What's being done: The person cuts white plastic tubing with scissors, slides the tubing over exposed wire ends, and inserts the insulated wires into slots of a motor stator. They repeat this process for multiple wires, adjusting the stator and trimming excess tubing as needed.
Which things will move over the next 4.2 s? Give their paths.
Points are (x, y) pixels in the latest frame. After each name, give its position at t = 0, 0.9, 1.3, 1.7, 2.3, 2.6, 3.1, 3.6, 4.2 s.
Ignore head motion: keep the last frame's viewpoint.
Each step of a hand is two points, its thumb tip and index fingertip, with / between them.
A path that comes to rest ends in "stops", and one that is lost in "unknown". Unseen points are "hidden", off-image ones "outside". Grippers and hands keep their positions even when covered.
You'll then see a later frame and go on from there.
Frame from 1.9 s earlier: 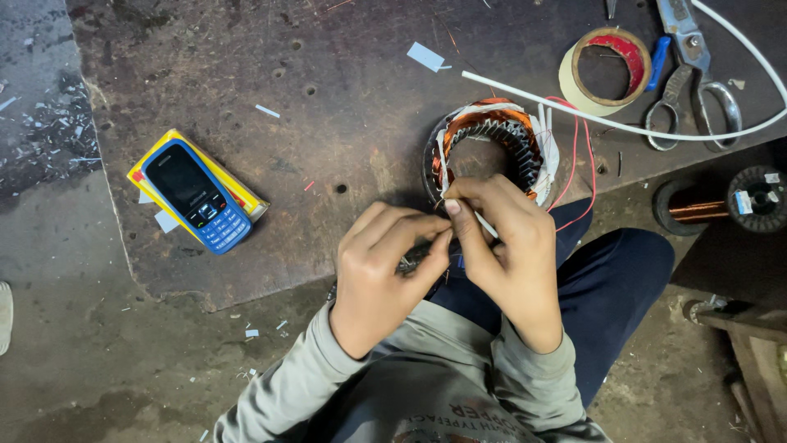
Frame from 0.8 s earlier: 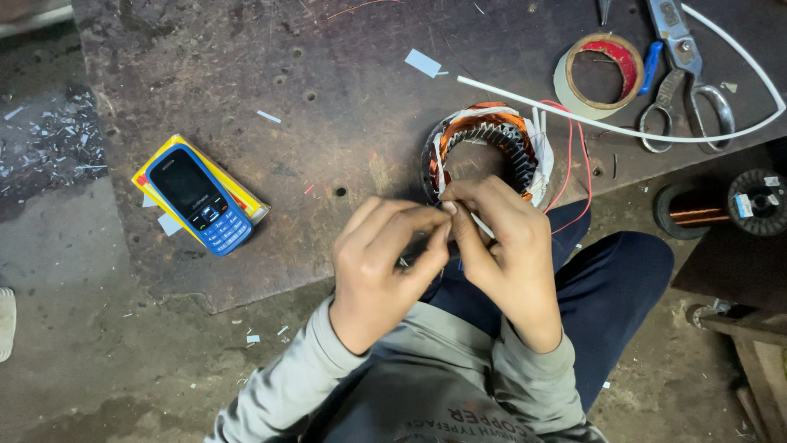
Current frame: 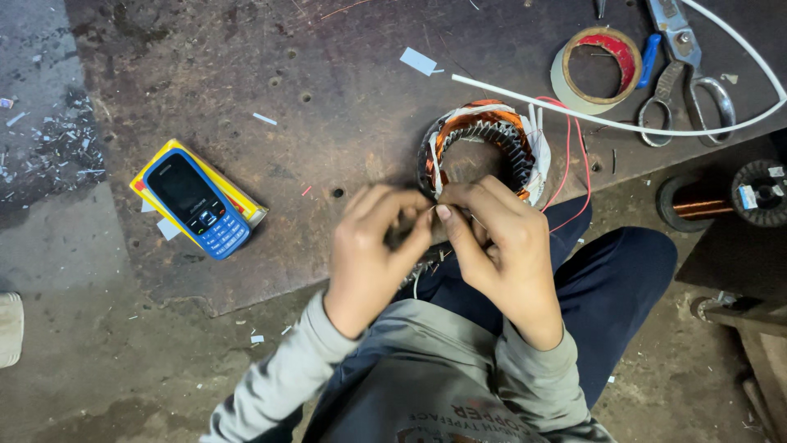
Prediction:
left hand: (427, 217)/(422, 202) (423, 202)/(418, 187) (437, 234)/(430, 218) (427, 205)/(424, 189) (434, 209)/(428, 197) (432, 205)/(430, 190) (437, 213)/(434, 202) (429, 218)/(425, 207) (412, 207)/(410, 198)
right hand: (443, 210)/(443, 199) (442, 210)/(444, 196) (444, 206)/(446, 195) (445, 210)/(448, 196) (449, 211)/(450, 195) (451, 207)/(452, 191) (455, 207)/(454, 192) (445, 220)/(448, 201) (434, 226)/(434, 212)

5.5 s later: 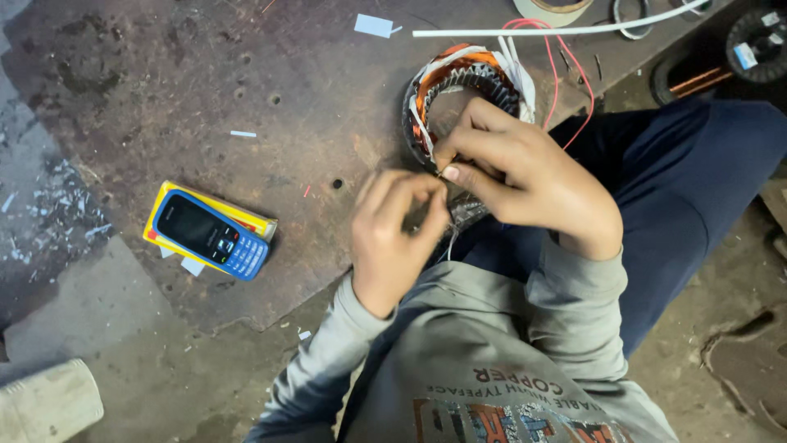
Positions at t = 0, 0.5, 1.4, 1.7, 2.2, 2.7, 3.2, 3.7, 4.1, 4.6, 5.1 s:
large metal scissors: (639, 10) (639, 10) (639, 10) (639, 10) (639, 10) (639, 10) (639, 10) (639, 10) (639, 10) outside outside
left hand: (441, 195)/(433, 187) (443, 190)/(435, 178) (445, 184)/(437, 177) (434, 177)/(426, 166) (446, 175)/(443, 164) (413, 164)/(427, 164) (438, 179)/(437, 169) (392, 182)/(397, 180) (381, 158)/(387, 161) unknown
right hand: (451, 179)/(444, 168) (457, 171)/(449, 155) (470, 177)/(456, 155) (468, 177)/(457, 156) (470, 172)/(465, 158) (472, 170)/(468, 152) (469, 177)/(467, 162) (540, 212)/(535, 176) (735, 5)/outside outside outside

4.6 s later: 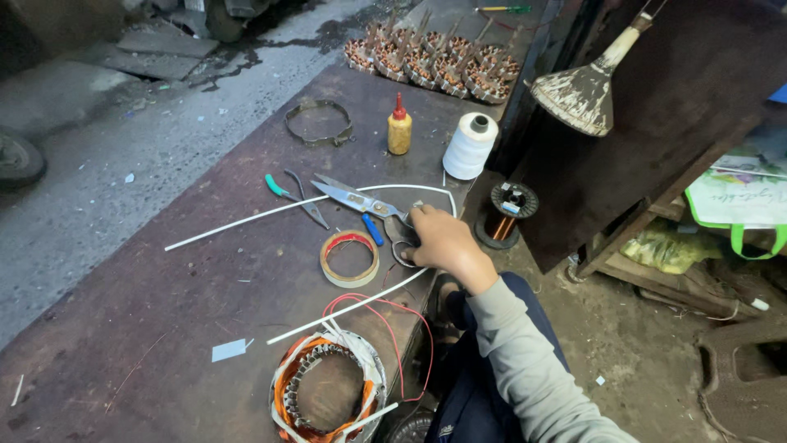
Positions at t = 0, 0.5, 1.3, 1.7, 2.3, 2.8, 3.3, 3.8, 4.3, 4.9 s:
large metal scissors: (382, 210) (392, 207) (395, 219) (382, 202) (392, 212) outside outside outside outside outside
right hand: (409, 254)/(416, 221) (413, 249)/(424, 227) (403, 259)/(415, 218) (411, 210)/(407, 204) (398, 271)/(401, 244) (391, 423)/(409, 406) outside outside outside outside

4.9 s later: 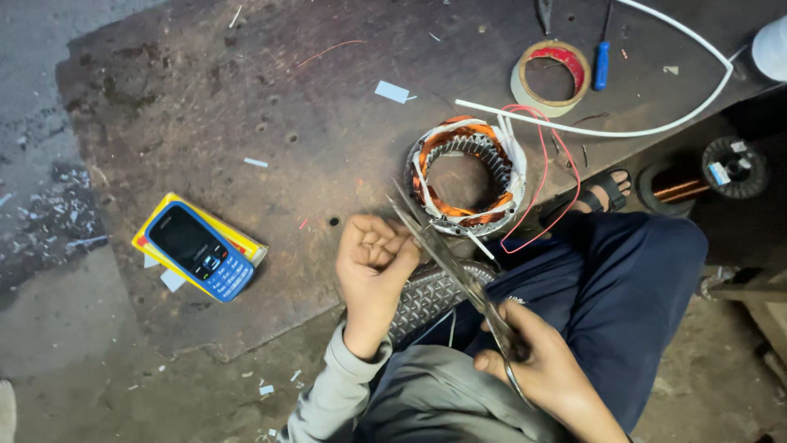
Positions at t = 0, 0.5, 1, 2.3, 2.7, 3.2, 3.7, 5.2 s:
large metal scissors: (473, 289) (458, 274) (474, 330) (609, 380) (547, 383) (527, 369) (486, 339) (431, 294)
left hand: (413, 241)/(390, 231) (408, 245)/(380, 240) (378, 231)/(378, 222) (430, 277)/(412, 243) (422, 274)/(411, 254) (416, 279)/(416, 265) (410, 274)/(403, 265) (412, 289)/(406, 290)
right hand: (472, 364)/(489, 332) (447, 349)/(481, 317) (493, 414)/(496, 347) (599, 439)/(597, 412) outside/(575, 397) outside/(548, 401) (530, 414)/(501, 379) (443, 375)/(439, 305)

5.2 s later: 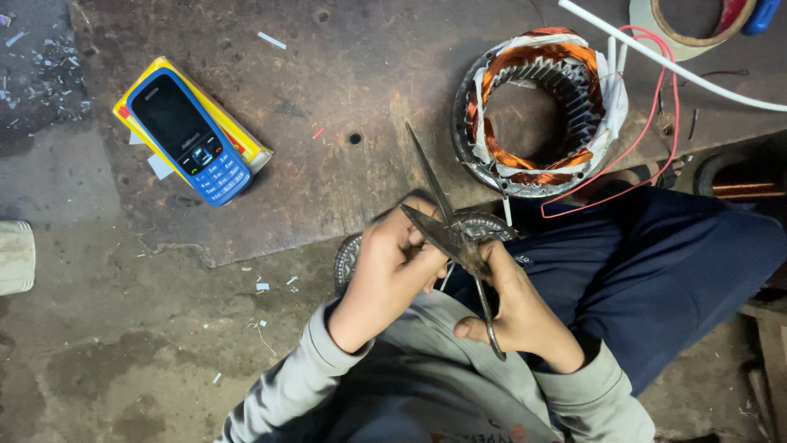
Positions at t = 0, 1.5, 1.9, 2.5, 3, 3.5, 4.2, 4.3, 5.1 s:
large metal scissors: (465, 249) (480, 282) (533, 367) (499, 419) stops
short white tubing piece: (508, 212) (508, 212) (508, 212) (508, 212) (557, 234) (745, 216) (717, 170) (705, 163) (660, 197)
left hand: (446, 239)/(438, 238) (418, 229)/(421, 233) (466, 239)/(470, 211) (454, 233)/(446, 226) (474, 187)/(513, 164) (544, 199)/(574, 168) (534, 176)/(544, 152) (535, 172)/(544, 147) (538, 169)/(540, 152)
right hand: (449, 332)/(466, 257) (484, 314)/(502, 277) (566, 411)/(575, 380) (545, 404)/(564, 352) (550, 257)/(567, 247) (749, 226)/outside (731, 186)/(758, 161) (721, 187)/(742, 162) (671, 223)/(687, 189)

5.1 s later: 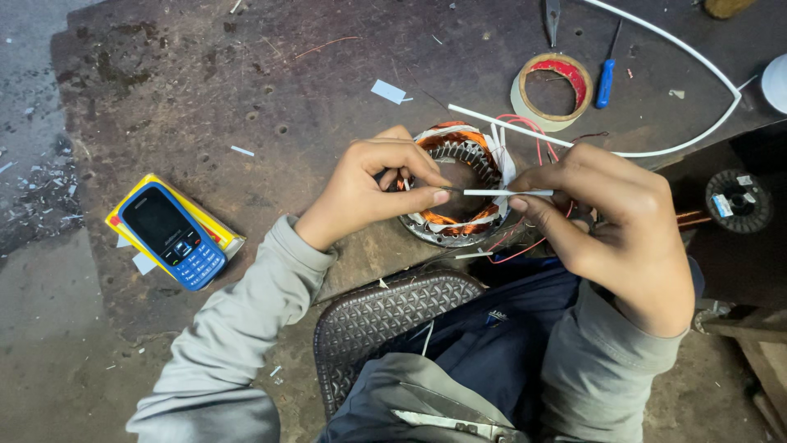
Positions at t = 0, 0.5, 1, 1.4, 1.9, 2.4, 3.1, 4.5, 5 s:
short white tubing piece: (507, 192) (490, 186) (490, 195) (490, 191) (493, 186) (495, 186) (495, 183) (479, 175) (478, 180)
left hand: (441, 199)/(439, 187) (439, 195)/(432, 187) (441, 199)/(434, 190) (443, 196)/(431, 187) (442, 203)/(437, 191) (442, 196)/(437, 187) (437, 195)/(442, 179) (446, 192)/(452, 175) (435, 183)/(441, 164)
right hand: (524, 209)/(519, 184) (513, 199)/(517, 177) (514, 213)/(508, 192) (509, 202)/(508, 184) (501, 198)/(505, 179) (512, 198)/(508, 180) (511, 190)/(518, 177) (510, 186)/(511, 178) (509, 300)/(509, 262)

